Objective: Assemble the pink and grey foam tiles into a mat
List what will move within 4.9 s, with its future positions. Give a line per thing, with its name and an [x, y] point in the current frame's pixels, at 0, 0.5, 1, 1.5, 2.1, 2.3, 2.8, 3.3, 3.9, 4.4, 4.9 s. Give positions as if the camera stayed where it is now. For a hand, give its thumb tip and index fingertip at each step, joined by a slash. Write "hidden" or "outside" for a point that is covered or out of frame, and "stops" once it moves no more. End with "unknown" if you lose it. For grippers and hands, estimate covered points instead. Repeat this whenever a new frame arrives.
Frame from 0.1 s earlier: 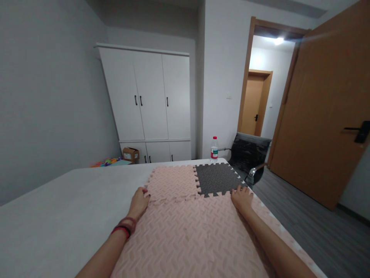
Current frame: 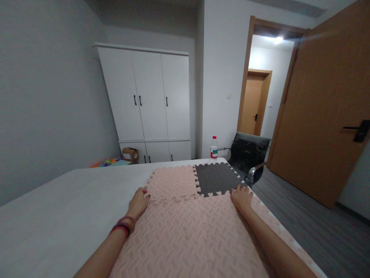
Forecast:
left hand: [151, 193]/[147, 191] [150, 197]/[150, 190] [153, 200]/[151, 191] [158, 200]/[150, 190] [170, 199]/[166, 188] [169, 199]/[166, 187] [195, 175]/[194, 170] [198, 175]/[197, 170] [197, 177]/[197, 171] [199, 168]/[197, 165] [198, 174]/[196, 171]
right hand: [234, 189]/[240, 186] [235, 190]/[240, 187] [220, 185]/[222, 179] [177, 194]/[182, 183] unknown

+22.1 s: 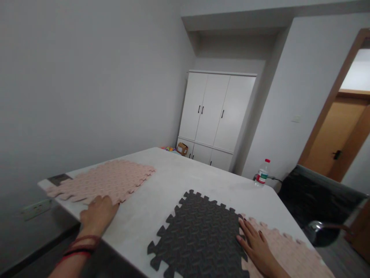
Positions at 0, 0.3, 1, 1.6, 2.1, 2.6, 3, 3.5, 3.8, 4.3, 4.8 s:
pink foam tile: [107, 181] [130, 172] [282, 207] [271, 203] [269, 200] stops
pink foam tile: hidden hidden [176, 169] [176, 169] [176, 169] [176, 169] [176, 169] [149, 168] [137, 168] [229, 177] [227, 184]
left hand: [120, 199]/[114, 202] [133, 173]/[130, 175] [251, 208]/[247, 205] [253, 211]/[249, 205] [258, 220]/[271, 220] [256, 217]/[267, 220] [200, 192]/[202, 187] unknown
right hand: [240, 239]/[241, 221] [255, 219]/[250, 213] unknown

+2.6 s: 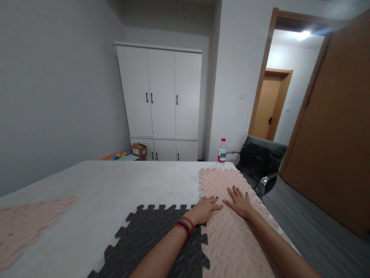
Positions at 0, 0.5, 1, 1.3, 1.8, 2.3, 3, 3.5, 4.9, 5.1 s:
pink foam tile: [23, 224] [23, 224] outside outside [174, 182] [176, 189] [174, 187] stops
left hand: [213, 210]/[224, 208] [130, 221]/[138, 209] unknown

